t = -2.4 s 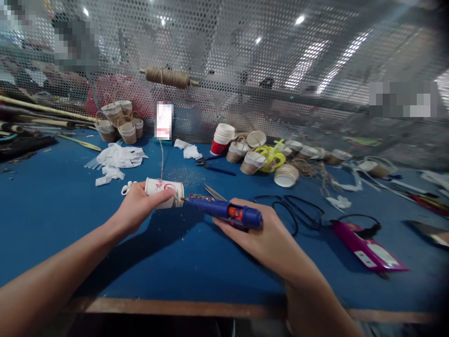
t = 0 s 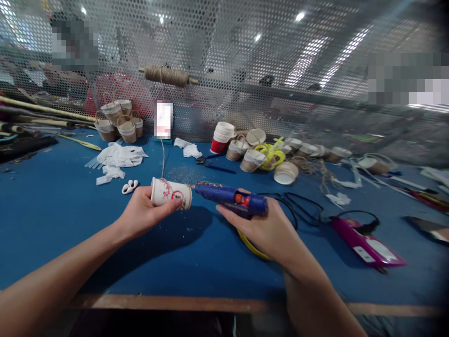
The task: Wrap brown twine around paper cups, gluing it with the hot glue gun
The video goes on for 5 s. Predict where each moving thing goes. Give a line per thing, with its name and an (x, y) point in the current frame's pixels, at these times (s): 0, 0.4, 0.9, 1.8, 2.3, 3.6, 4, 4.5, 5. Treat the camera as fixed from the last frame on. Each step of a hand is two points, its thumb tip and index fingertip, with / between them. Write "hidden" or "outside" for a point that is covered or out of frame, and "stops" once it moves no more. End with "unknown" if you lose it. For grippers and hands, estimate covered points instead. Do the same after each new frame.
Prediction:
white printed paper cup: (171, 194) (169, 193) (166, 191) (171, 193) (169, 192) (182, 210) (180, 211) (181, 212) (178, 210)
blue hot glue gun: (234, 199) (234, 203) (229, 211) (235, 200) (251, 168) (245, 191) stops
brown twine strand: (163, 163) (163, 163) (163, 163) (163, 163) (163, 163) (172, 187) (178, 191) (178, 191) (182, 185)
left hand: (181, 203)/(175, 206) (180, 199)/(177, 199) (177, 188)/(174, 187) (181, 200)/(174, 205) (179, 198)/(177, 199) (189, 221)/(186, 226) (190, 224)/(187, 223) (191, 224)/(183, 224) (189, 211)/(184, 210)
right hand: (219, 208)/(229, 211) (221, 211)/(229, 215) (217, 217)/(229, 224) (220, 211)/(230, 214) (238, 175)/(242, 181) (191, 194)/(194, 195) (191, 209)/(187, 203) (189, 213)/(193, 213) (199, 200)/(203, 202)

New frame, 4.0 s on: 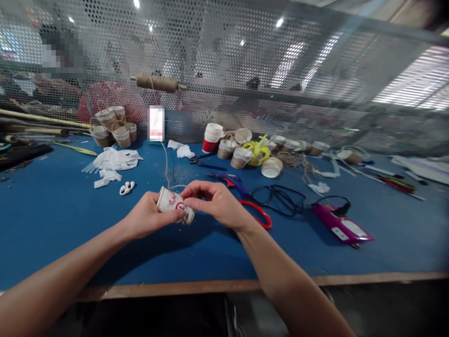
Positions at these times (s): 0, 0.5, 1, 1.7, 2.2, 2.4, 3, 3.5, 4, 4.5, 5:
white printed paper cup: (175, 205) (176, 206) (174, 204) (174, 204) (173, 203) (173, 203) (175, 200) (170, 198) stops
brown twine strand: (173, 186) (173, 186) (176, 180) (176, 180) (176, 181) (175, 181) (172, 183) (169, 180) (166, 178) (161, 176) (159, 177)
left hand: (185, 215)/(182, 215) (186, 215)/(179, 216) (183, 204)/(180, 204) (182, 206)/(180, 204) (183, 207)/(179, 207) (183, 208)/(179, 207) (184, 215)/(184, 214) (177, 193)/(177, 193) (179, 197)/(177, 195) (179, 195)/(176, 196) (178, 194)/(173, 197)
right hand: (185, 201)/(182, 197) (184, 205)/(187, 205) (191, 193)/(196, 195) (190, 192)/(194, 194) (190, 193)/(194, 194) (189, 194)/(192, 193) (189, 194)/(192, 187) (184, 203)/(184, 180) (182, 207)/(177, 188) (183, 210)/(169, 188) (189, 197)/(181, 178)

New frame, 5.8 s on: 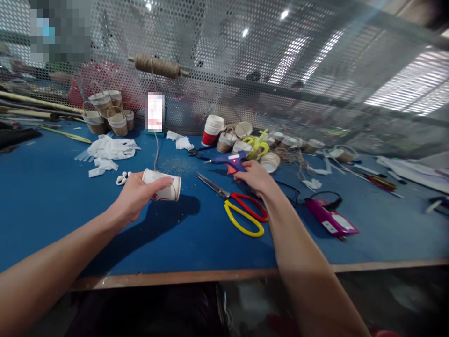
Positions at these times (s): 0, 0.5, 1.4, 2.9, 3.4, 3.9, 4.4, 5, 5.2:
blue hot glue gun: (232, 163) (219, 183) (212, 196) (212, 198) (213, 199) (217, 194) (219, 191) (219, 195) (219, 197)
left hand: (174, 178)/(171, 180) (168, 172)/(165, 177) (167, 171)/(164, 176) (168, 172)/(165, 177) stops
right hand: (233, 174)/(233, 173) (203, 193)/(205, 192) (202, 203)/(212, 205) (205, 204)/(216, 209) (207, 205)/(217, 210) (207, 200)/(218, 204) (208, 198)/(223, 204) (209, 200)/(221, 205) (209, 203)/(221, 208)

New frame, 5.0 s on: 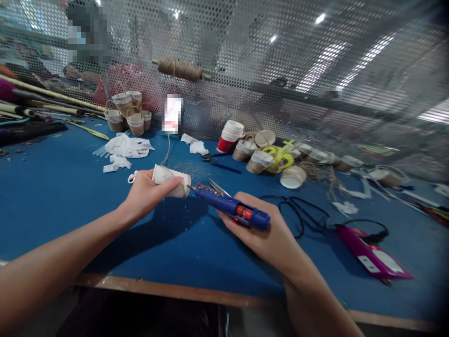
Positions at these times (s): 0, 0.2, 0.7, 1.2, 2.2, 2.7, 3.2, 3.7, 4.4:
blue hot glue gun: (234, 208) (233, 210) (231, 211) (245, 187) (241, 180) (243, 179) (244, 180) (224, 185) (232, 193)
brown twine strand: (166, 157) (166, 157) (166, 158) (170, 160) (176, 149) stops
bunch of white lace strips: (133, 147) (133, 147) (133, 147) (133, 147) (137, 145) (151, 155) stops
left hand: (183, 179)/(181, 180) (181, 178)/(179, 180) (182, 177)/(180, 179) (183, 182)/(179, 184) (138, 153)/(136, 149) unknown
right hand: (222, 212)/(235, 220) (221, 215)/(234, 222) (218, 217)/(230, 222) (228, 199)/(225, 199) (225, 188)/(224, 190) (227, 186)/(226, 188) (229, 186)/(226, 189) (214, 192)/(214, 194) (217, 195)/(223, 202)

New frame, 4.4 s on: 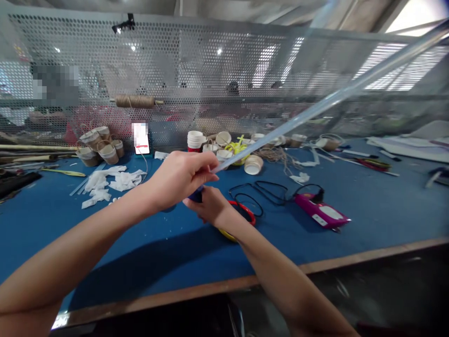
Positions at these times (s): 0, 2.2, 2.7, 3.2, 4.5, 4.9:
brown twine strand: (146, 167) (146, 167) (146, 167) (146, 167) (134, 179) (139, 171)
long translucent glue stick: (323, 105) (288, 194) (288, 182) (277, 200) (262, 206) (260, 198)
left hand: (214, 175)/(212, 175) (246, 193)/(252, 193) (243, 186)/(242, 188) (177, 183)/(176, 184) (155, 211)/(155, 204) (147, 202)/(148, 197)

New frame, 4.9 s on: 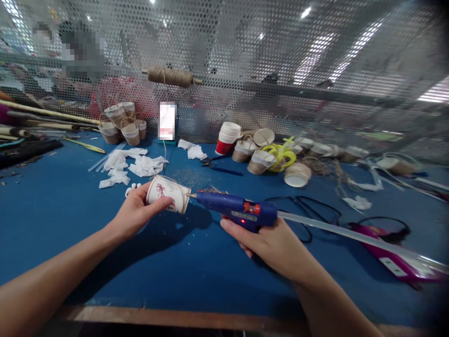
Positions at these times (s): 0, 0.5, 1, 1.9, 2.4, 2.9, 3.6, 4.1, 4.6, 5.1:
blue hot glue gun: (239, 209) (237, 211) (234, 213) hidden hidden hidden (245, 209) (250, 208) stops
long translucent glue stick: (365, 240) (353, 238) (352, 241) hidden hidden hidden (358, 236) (363, 230) (367, 228) (368, 229)
left hand: (172, 199)/(172, 192) (171, 198)/(171, 192) (171, 198)/(170, 192) (171, 200)/(171, 194) (172, 201)/(171, 194) (171, 200)/(170, 193) (172, 201)/(171, 193) (171, 203)/(170, 197) stops
right hand: (222, 222)/(230, 234) (219, 223)/(221, 225) (219, 223)/(229, 233) unknown

